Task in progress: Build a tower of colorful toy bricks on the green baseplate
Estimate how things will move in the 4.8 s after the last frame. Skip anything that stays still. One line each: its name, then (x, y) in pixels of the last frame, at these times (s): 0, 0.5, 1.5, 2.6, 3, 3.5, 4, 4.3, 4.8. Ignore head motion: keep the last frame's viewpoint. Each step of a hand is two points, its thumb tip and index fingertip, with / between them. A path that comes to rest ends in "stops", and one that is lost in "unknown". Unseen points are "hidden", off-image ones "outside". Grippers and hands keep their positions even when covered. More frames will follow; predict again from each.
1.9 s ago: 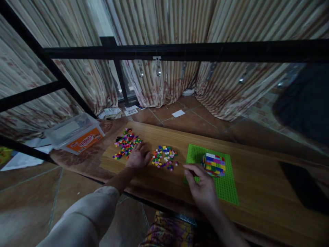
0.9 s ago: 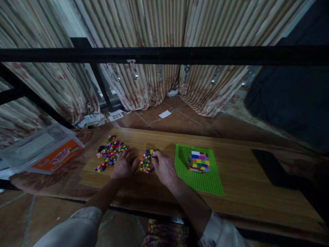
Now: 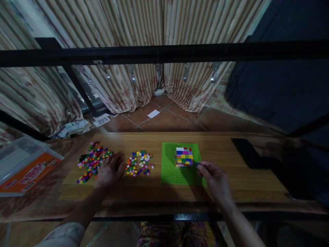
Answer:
dark blue toy brick: (197, 164) (195, 159) (191, 161) stops
purple-blue toy brick: hidden hidden hidden hidden hidden (136, 154) (171, 177) (196, 167) (187, 161)
right hand: (198, 165)/(199, 164) (195, 160)/(194, 158) (190, 159)/(192, 159) (149, 165)/(146, 166) (135, 156)/(131, 155) (135, 158)/(132, 155) (174, 180)/(171, 175) (196, 171)/(195, 167) (189, 164)/(185, 162)

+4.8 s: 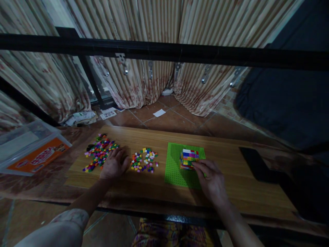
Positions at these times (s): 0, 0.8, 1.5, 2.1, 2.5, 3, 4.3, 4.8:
right hand: (196, 167)/(191, 165) (197, 168)/(193, 167) (200, 179)/(198, 175) (170, 190)/(167, 190) (160, 180)/(157, 179) (158, 166)/(154, 166) (202, 168)/(199, 166) (199, 166)/(197, 165)

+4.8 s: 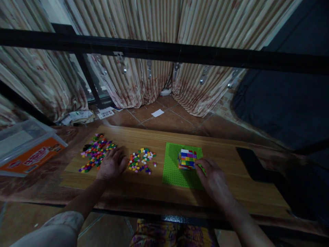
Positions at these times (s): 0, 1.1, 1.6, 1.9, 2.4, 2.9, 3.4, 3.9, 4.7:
left hand: (126, 158)/(124, 151) (126, 158)/(124, 151) (126, 158)/(124, 150) (126, 158)/(123, 150) (126, 158)/(124, 150) (125, 158)/(124, 150) (125, 155)/(125, 149) (197, 173)/(201, 169) (196, 167)/(199, 167)
right hand: (196, 166)/(195, 166) (196, 168)/(199, 164) (196, 162)/(196, 161) (196, 163)/(196, 161) (201, 163)/(198, 164) (199, 164)/(197, 164) (203, 171)/(199, 168) (208, 176)/(203, 173) (210, 179)/(204, 176)

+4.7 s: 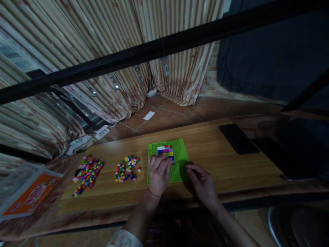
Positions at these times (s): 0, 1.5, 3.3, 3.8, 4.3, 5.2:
small pile of colorful bricks: (127, 168) (127, 168) (122, 168) (123, 168) (122, 170) (120, 173)
left hand: (170, 163)/(173, 161) (146, 182)/(148, 171) (108, 166)/(111, 158) (114, 161)/(120, 154) (125, 168)/(131, 167) (112, 169)/(116, 165)
right hand: (188, 170)/(185, 168) (175, 189)/(173, 181) unknown

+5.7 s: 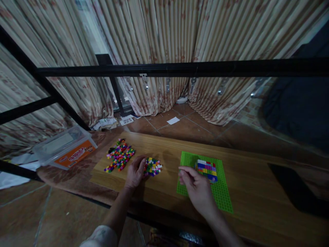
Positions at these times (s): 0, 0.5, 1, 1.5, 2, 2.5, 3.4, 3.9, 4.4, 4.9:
small green toy brick: (179, 168) (216, 155) (199, 158) (198, 160) (198, 159) (198, 159) hidden hidden hidden hidden
small white toy brick: hidden hidden hidden hidden hidden hidden (160, 168) (160, 168) (161, 167) (175, 189)
left hand: (145, 160)/(147, 158) (147, 160)/(148, 158) (148, 161)/(148, 158) (148, 162)/(149, 159) (149, 162)/(149, 159) (149, 162)/(149, 160) (148, 162)/(150, 160) (147, 162)/(150, 160) (146, 161)/(149, 159) (175, 183)/(174, 194)
right hand: (182, 171)/(178, 169) (217, 157)/(214, 154) (201, 159)/(197, 158) (198, 161)/(196, 159) (198, 161)/(197, 159) (198, 161)/(196, 160) (210, 158)/(209, 155) (167, 171)/(163, 169) (163, 168)/(162, 170) (177, 191)/(172, 192)

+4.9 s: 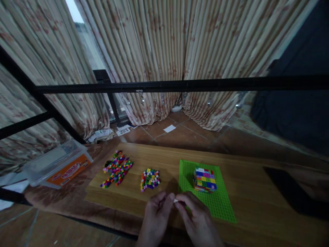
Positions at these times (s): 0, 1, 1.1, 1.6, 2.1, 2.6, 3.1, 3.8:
small white toy brick: (176, 200) (226, 198) (224, 190) (202, 165) (201, 165) (200, 166) (200, 167) (198, 204)
left hand: (175, 195)/(175, 207) (172, 198)/(171, 199) (170, 197)/(170, 198) (169, 198)/(170, 197) (169, 198)/(170, 196) (170, 198)/(171, 197) (170, 196)/(171, 196) (199, 205)/(195, 199)
right hand: (178, 203)/(173, 205) (229, 205)/(222, 198) (227, 195)/(220, 191) (202, 166)/(201, 164) (200, 167)/(199, 166) (199, 167)/(198, 166) (201, 169)/(200, 165) (202, 211)/(193, 206)

